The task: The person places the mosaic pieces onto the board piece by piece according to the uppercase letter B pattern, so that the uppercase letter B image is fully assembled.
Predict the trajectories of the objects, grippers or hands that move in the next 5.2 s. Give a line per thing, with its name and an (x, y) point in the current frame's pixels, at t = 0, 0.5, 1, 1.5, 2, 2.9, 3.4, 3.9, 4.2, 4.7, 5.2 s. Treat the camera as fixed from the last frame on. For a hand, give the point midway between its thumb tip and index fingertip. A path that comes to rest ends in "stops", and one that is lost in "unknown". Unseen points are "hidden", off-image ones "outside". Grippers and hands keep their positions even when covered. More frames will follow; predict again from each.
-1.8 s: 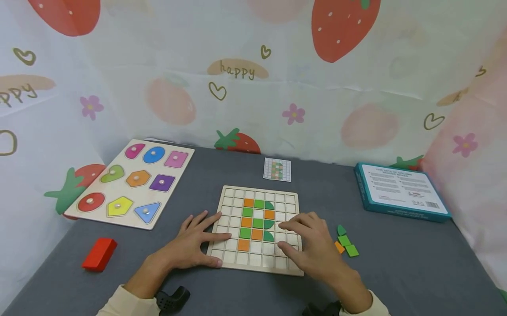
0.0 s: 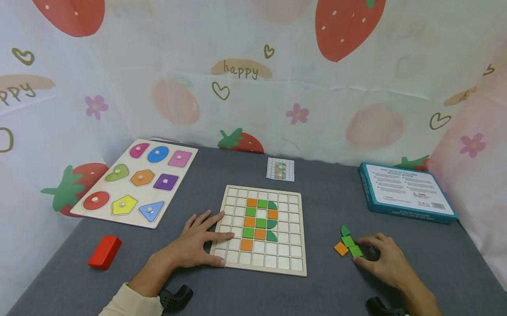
light green square tile: (356, 251) (354, 251) (355, 255) (356, 248) (349, 242) (325, 238) (300, 241) (277, 243) (267, 246) (253, 250) (246, 257)
right hand: (343, 244) (345, 246) (342, 249) (344, 243) (338, 239) (315, 235) (293, 237) (271, 240) (261, 242) (248, 247) (243, 252)

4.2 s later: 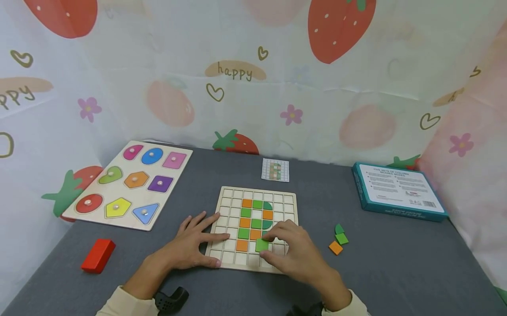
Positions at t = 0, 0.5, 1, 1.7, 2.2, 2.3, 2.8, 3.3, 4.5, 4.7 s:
light green square tile: (262, 246) (248, 250) (242, 257) stops
right hand: (256, 242) (244, 247) (239, 252) (239, 252) (242, 249) (245, 246) (274, 235) (306, 232) (326, 240) (325, 242)

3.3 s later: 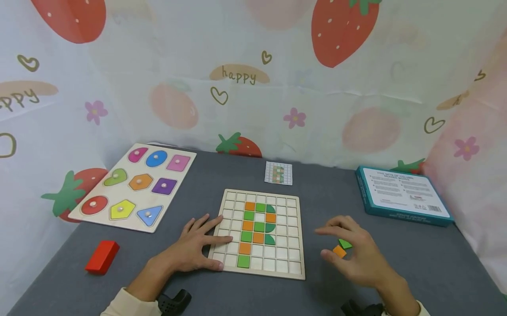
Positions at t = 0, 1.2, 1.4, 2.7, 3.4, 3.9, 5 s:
orange square tile: (339, 252) (339, 252) (339, 252) (328, 243) (300, 245) (282, 247) (259, 258)
right hand: (309, 236) (329, 243) (328, 245) (320, 238) (294, 241) (276, 242) (255, 252)

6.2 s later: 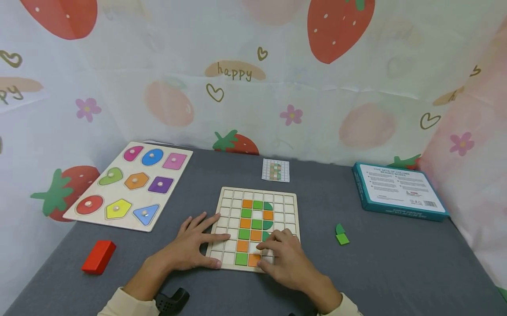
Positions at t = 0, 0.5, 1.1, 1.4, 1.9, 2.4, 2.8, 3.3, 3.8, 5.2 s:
light green square tile: (343, 239) (343, 239) (343, 239) (343, 239) (343, 239) (342, 239) (342, 238) (340, 239) (339, 236) (320, 231)
right hand: (254, 250) (278, 236) (311, 227) (320, 224) (328, 226) (333, 231) (331, 233) (330, 234) (329, 231) (311, 229)

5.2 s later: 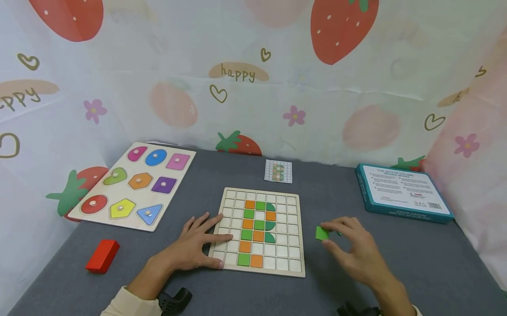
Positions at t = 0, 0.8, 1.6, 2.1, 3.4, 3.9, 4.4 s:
light green square tile: (322, 233) (286, 236) (272, 247) stops
right hand: (314, 230) (280, 233) (267, 242) (266, 243) (318, 218) (335, 217) (330, 221)

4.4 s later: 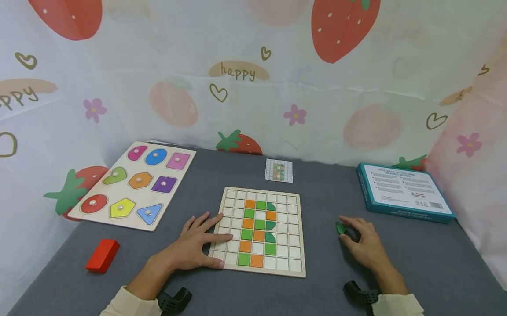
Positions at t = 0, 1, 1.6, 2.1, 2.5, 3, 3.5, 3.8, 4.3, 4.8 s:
dark green quarter-circle tile: (341, 228) (335, 230) (335, 234) (337, 234) (332, 236) (332, 237) (331, 233) (329, 233) (320, 237) (303, 244)
right hand: (331, 221) (327, 224) (324, 226) (325, 226) (326, 229) (321, 231) (320, 229) (318, 229) (308, 233) (293, 239)

